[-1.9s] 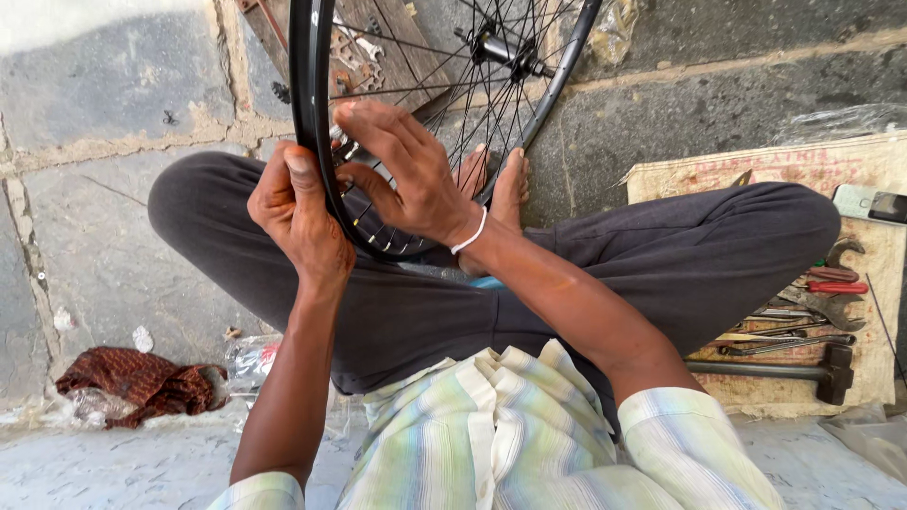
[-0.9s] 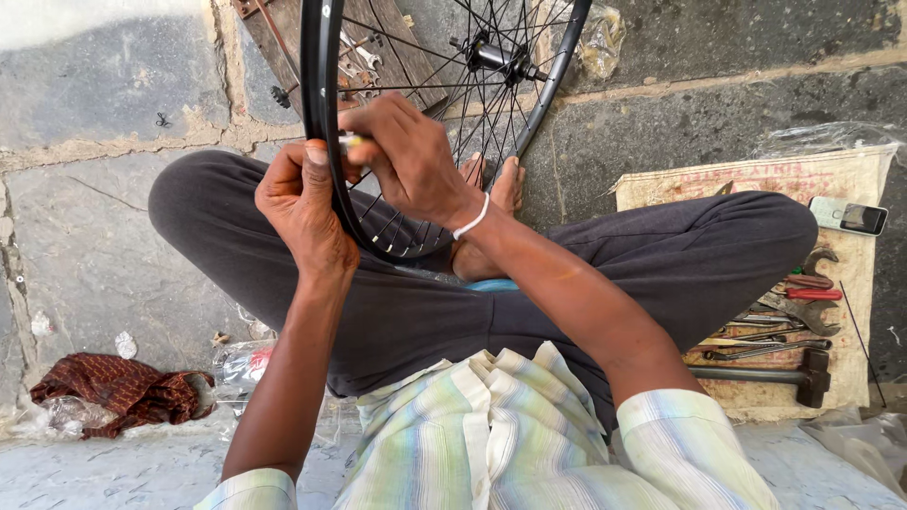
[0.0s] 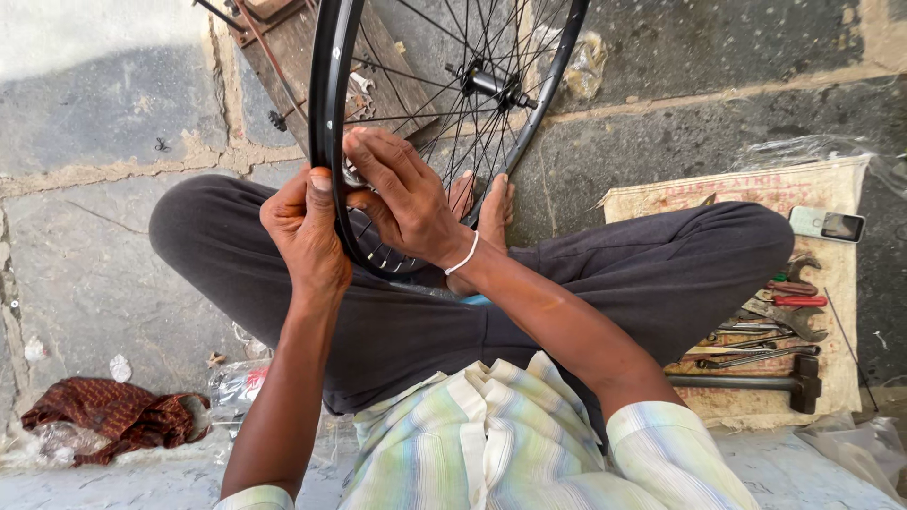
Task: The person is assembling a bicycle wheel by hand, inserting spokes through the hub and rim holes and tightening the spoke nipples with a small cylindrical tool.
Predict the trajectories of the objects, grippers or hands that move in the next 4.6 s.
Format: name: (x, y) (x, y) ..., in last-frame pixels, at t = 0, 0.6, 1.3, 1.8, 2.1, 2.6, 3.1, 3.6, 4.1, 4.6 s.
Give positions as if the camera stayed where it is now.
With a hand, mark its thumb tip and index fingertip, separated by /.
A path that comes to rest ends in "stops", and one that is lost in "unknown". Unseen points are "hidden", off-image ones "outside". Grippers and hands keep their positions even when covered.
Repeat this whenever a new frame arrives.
round silver spoke wrench: (356, 173) (369, 169) (357, 178) (379, 180) (365, 174) (371, 164) (366, 174) (364, 171) (392, 150) (354, 162)
left hand: (317, 170)/(342, 179) (330, 168)/(341, 182) (323, 171)/(346, 184) (343, 176)/(359, 199) (333, 170)/(353, 183) (331, 168)/(357, 166) (325, 171)/(354, 179) (323, 177)/(354, 187) (296, 147)/(314, 126) (311, 169)/(321, 147)
right hand: (350, 196)/(360, 148) (379, 184)/(388, 148) (358, 203)/(371, 150) (371, 199)/(380, 150) (372, 176)/(369, 156) (361, 195)/(375, 147) (358, 197)/(366, 145) (358, 176)/(368, 140) (380, 174)/(386, 150) (353, 192)/(360, 151)

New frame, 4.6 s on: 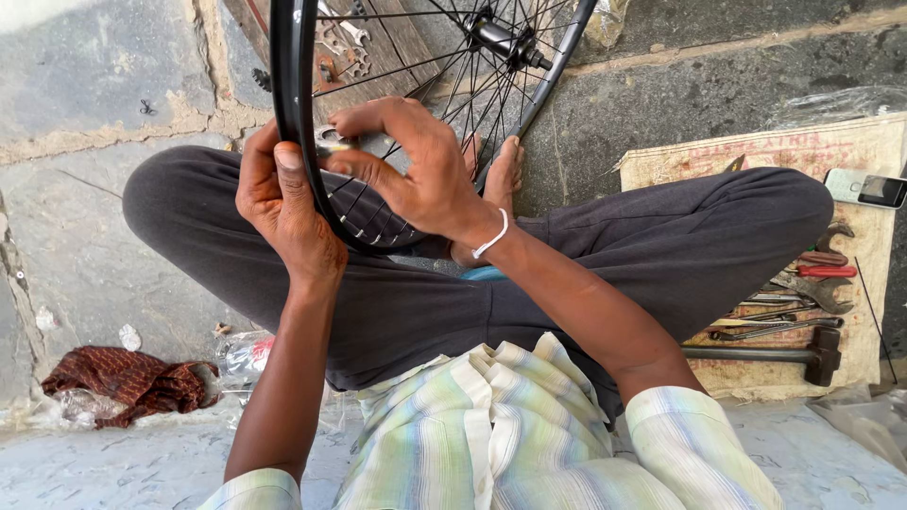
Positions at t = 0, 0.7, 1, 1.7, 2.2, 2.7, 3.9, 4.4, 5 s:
black spoked bicycle wheel: (493, 38) (494, 48) (486, 49) (492, 49) (491, 48) (490, 58) (501, 41) (505, 44) (487, 37)
round silver spoke wrench: (333, 142) (339, 165) (393, 108) (337, 107) (325, 111) (368, 98) (349, 144) (362, 143) (349, 151)
left hand: (286, 150)/(297, 125) (275, 147)/(301, 149) (290, 112)/(306, 147) (281, 110)/(298, 138) (272, 102)/(291, 128) (288, 129)/(325, 155) (301, 155)/(340, 158) (306, 140)/(342, 151) (310, 158)/(317, 160)
right hand: (334, 175)/(340, 129) (338, 164)/(339, 137) (371, 147)/(396, 103) (331, 150)/(356, 107) (317, 134)/(322, 92) (362, 141)/(385, 93) (348, 167)/(349, 112) (348, 175)/(363, 128) (360, 190)/(368, 140)

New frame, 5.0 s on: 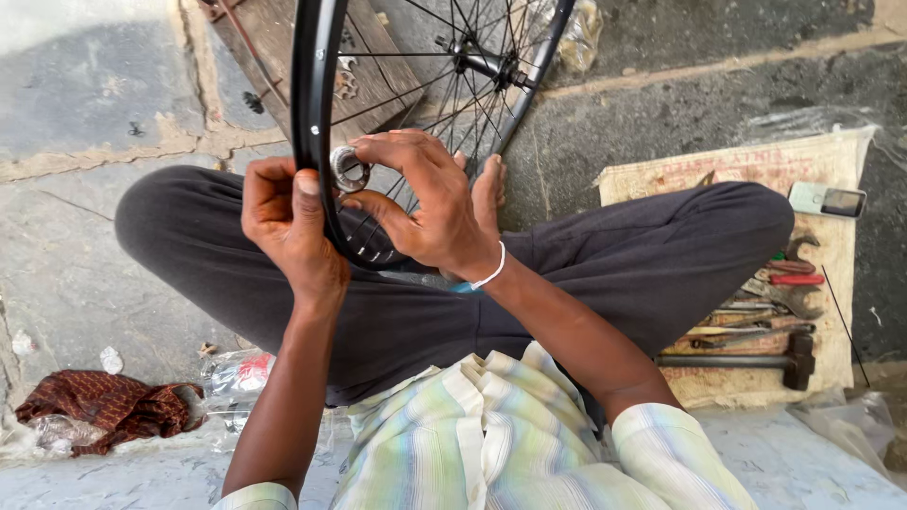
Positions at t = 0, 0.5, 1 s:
left hand: (312, 174)/(319, 176) (302, 175)/(333, 163) (303, 173)/(337, 187)
right hand: (359, 204)/(367, 157) (344, 183)/(353, 144) (344, 194)/(351, 149)

